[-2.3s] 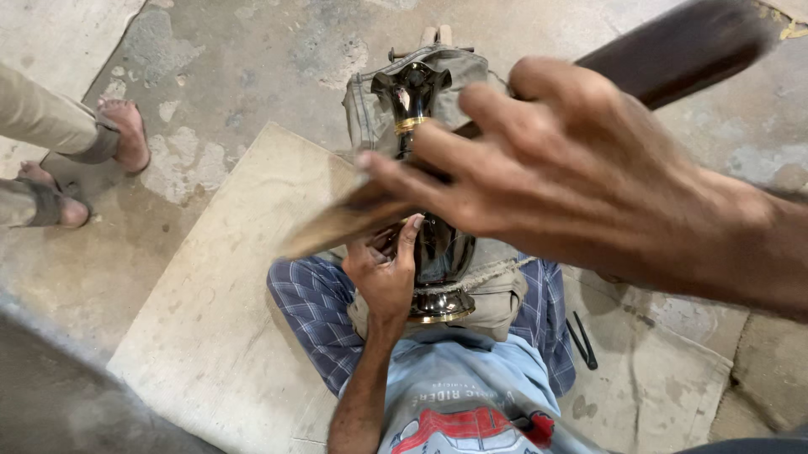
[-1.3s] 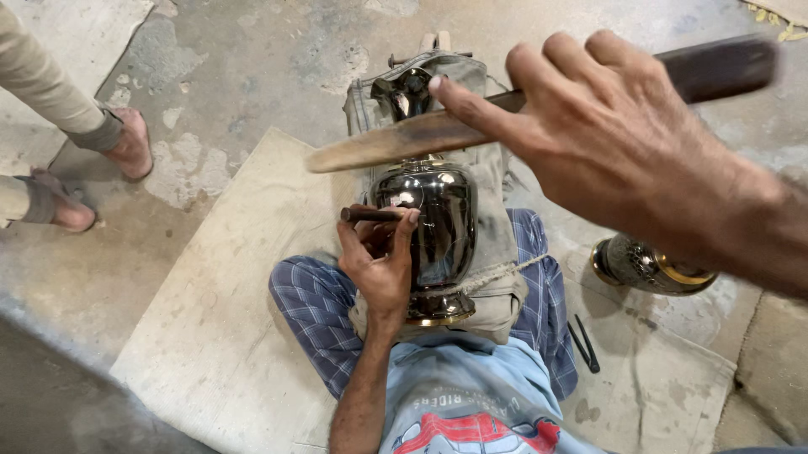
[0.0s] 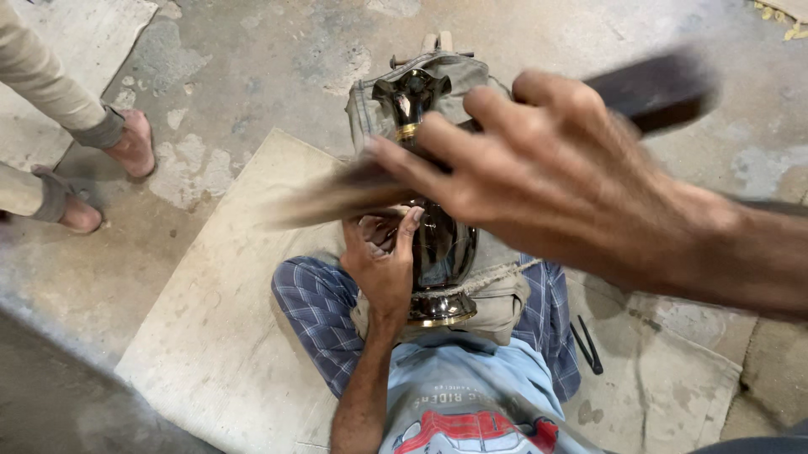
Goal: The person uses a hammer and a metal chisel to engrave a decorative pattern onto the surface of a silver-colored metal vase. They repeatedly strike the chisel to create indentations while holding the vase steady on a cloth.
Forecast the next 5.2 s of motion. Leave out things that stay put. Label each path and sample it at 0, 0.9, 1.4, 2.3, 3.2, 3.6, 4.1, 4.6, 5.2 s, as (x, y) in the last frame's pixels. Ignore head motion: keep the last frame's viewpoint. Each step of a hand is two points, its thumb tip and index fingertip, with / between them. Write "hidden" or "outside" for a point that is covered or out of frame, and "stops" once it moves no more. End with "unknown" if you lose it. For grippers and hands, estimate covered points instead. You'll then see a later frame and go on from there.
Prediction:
long wooden striking stick: (492, 145) (489, 113) (526, 109) (571, 144) (587, 161) (554, 116) (511, 93) (520, 120) (555, 141)
dark metal chisel: (389, 213) (394, 185) (407, 177) (435, 179) (434, 180) (434, 182) (423, 185) (408, 195) (404, 214)
left hand: (412, 214)/(368, 192) (417, 205)/(391, 177) (424, 203)/(404, 171) (431, 208)/(428, 160) (439, 212)/(429, 165) (435, 211)/(427, 169) (431, 212)/(421, 176) (423, 217)/(404, 187) (421, 222)/(400, 202)
right hand: (455, 165)/(392, 134) (518, 112)/(459, 71) (561, 117)/(514, 72) (594, 166)/(559, 125) (592, 171)/(560, 140) (585, 165)/(568, 99) (560, 141)/(530, 75) (550, 125)/(493, 83) (534, 149)/(480, 128)

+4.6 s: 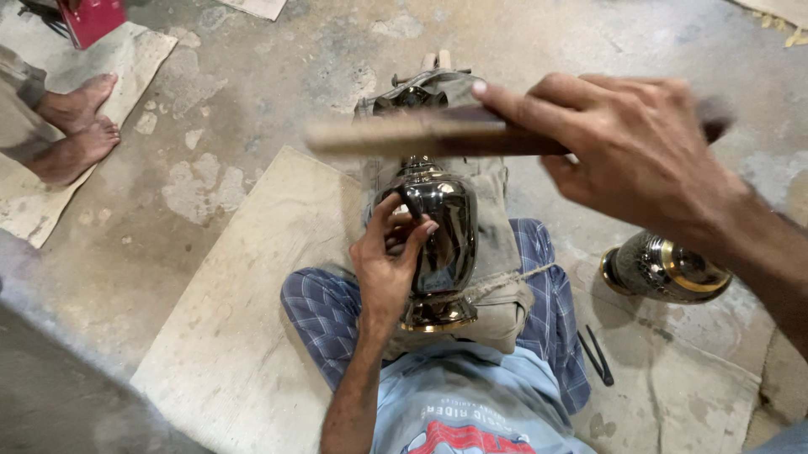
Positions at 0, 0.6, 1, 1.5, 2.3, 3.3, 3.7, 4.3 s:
long wooden striking stick: (518, 131) (553, 151) (551, 129) (542, 153) (564, 152) (565, 196) (629, 192) (551, 251)
dark metal chisel: (413, 207) (408, 226) (399, 222) (408, 232) (431, 200) (466, 203) (481, 212) (482, 223)
left hand: (427, 228)/(408, 199) (425, 233)/(405, 214) (425, 229)/(403, 213) (427, 235)/(404, 217) (440, 222)/(428, 189) (457, 234)/(464, 194) (455, 240)/(480, 199) (434, 237)/(481, 214)
right hand: (547, 136)/(489, 97) (532, 159)/(479, 140) (532, 129)/(486, 111) (506, 158)/(441, 150) (576, 152)/(520, 128) (588, 227)/(574, 178) (585, 241)/(599, 210) (558, 275)/(568, 236)

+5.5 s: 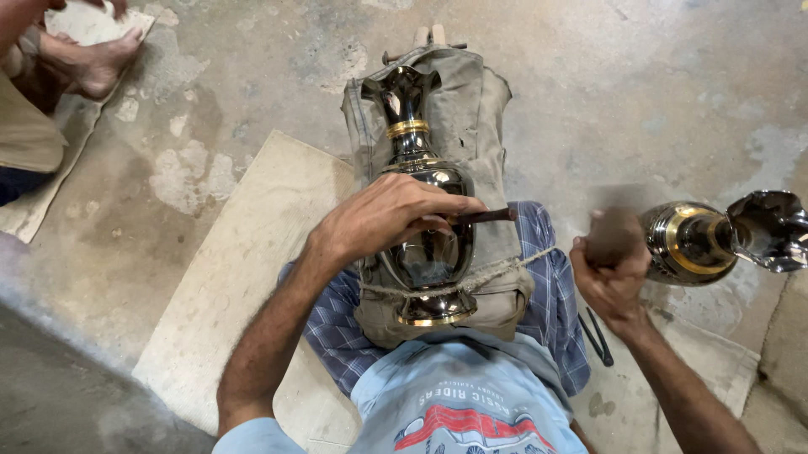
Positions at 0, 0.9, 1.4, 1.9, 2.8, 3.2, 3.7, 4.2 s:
long wooden striking stick: (612, 233) (562, 149) (510, 107) (446, 93) (568, 82) (549, 147) (564, 183) (609, 265)
dark metal chisel: (484, 217) (445, 186) (411, 186) (394, 194) (437, 189) (449, 187) (468, 199) (481, 239)
left hand: (442, 231)/(482, 205) (435, 217)/(439, 176) (422, 211)/(404, 174) (420, 216)/(390, 188) (438, 223)/(432, 177) (441, 220)/(449, 178) (446, 230)/(465, 187) (438, 243)/(488, 229)
right hand: (579, 236)/(600, 207) (591, 167)/(556, 128) (533, 142)/(478, 84) (514, 108)/(452, 69) (568, 164)/(572, 103) (580, 162)/(576, 127) (588, 199)/(590, 171) (581, 229)/(601, 219)

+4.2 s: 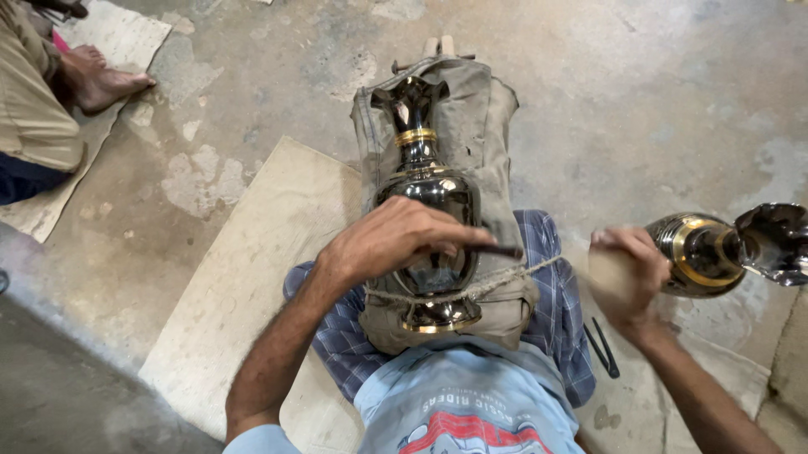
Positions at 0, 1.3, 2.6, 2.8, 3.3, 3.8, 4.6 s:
long wooden striking stick: (615, 275) (547, 111) (525, 113) (459, 117) (454, 103) (464, 79) (510, 63)
dark metal chisel: (486, 247) (390, 212) (389, 203) (389, 193) (397, 187) (400, 180) (423, 174)
left hand: (443, 251)/(493, 237) (417, 209)/(386, 200) (418, 204)/(392, 192) (419, 203)/(394, 188) (424, 201)/(393, 178) (424, 199)/(401, 171) (431, 202)/(416, 165)
right hand: (587, 239)/(607, 229) (479, 132)/(437, 118) (461, 132)/(414, 109) (466, 98)/(399, 68) (499, 104)/(435, 65) (525, 101)/(471, 40) (563, 113)/(535, 44)

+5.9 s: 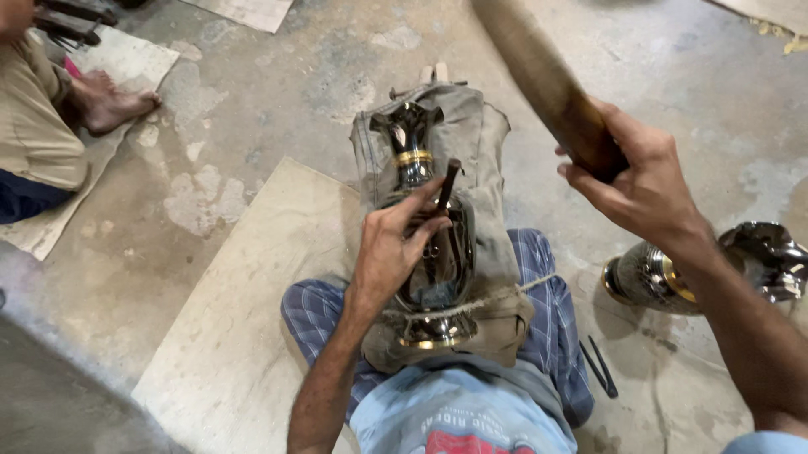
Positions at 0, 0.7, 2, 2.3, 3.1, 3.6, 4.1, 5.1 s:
long wooden striking stick: (562, 98) (571, 137) (547, 216) (546, 198) (589, 208) (555, 210) (555, 198) (546, 135)
dark metal chisel: (446, 190) (463, 196) (466, 197) (466, 196) (486, 213) (449, 191) (425, 195) (422, 201)
left hand: (442, 223)/(439, 176) (456, 228)/(461, 182) (456, 233)/(461, 186) (457, 234)/(463, 187) (462, 237)/(488, 201) (447, 214)/(456, 175) (439, 218)/(421, 178) (439, 222)/(419, 188)
right hand: (563, 165)/(572, 103) (573, 188)/(572, 135) (563, 242)/(542, 196) (574, 221)/(557, 181) (589, 222)/(602, 184) (571, 232)/(565, 194) (575, 211)/(530, 182) (540, 131)/(494, 114)

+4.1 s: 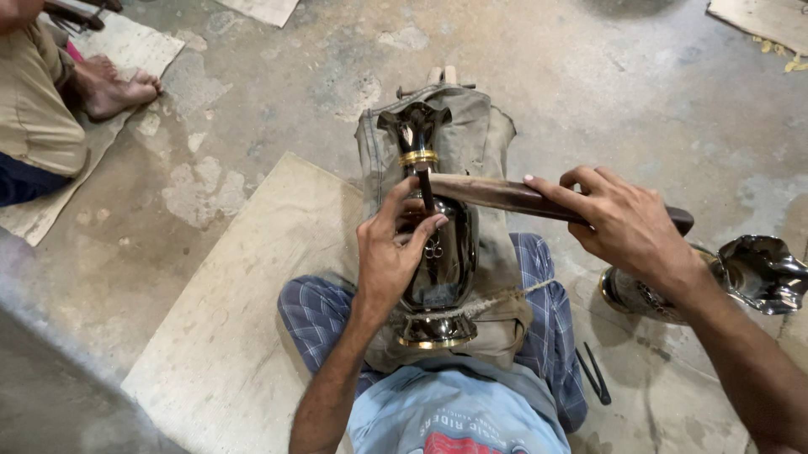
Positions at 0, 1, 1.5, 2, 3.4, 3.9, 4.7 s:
long wooden striking stick: (555, 204) (551, 141) (546, 140) (519, 137) (573, 168) (579, 195) (604, 270)
dark metal chisel: (427, 195) (424, 202) (420, 206) (421, 211) (461, 200) (474, 203) (496, 238)
left hand: (440, 219)/(424, 179) (440, 223)/(422, 189) (440, 226)/(415, 191) (439, 227)/(417, 193) (454, 234)/(455, 187) (463, 236)/(472, 192) (459, 251)/(505, 226)
right hand: (574, 218)/(531, 188) (545, 137)/(500, 117) (537, 134)/(488, 117) (544, 142)/(505, 100) (597, 193)/(594, 147) (595, 223)/(597, 179) (579, 267)/(608, 239)

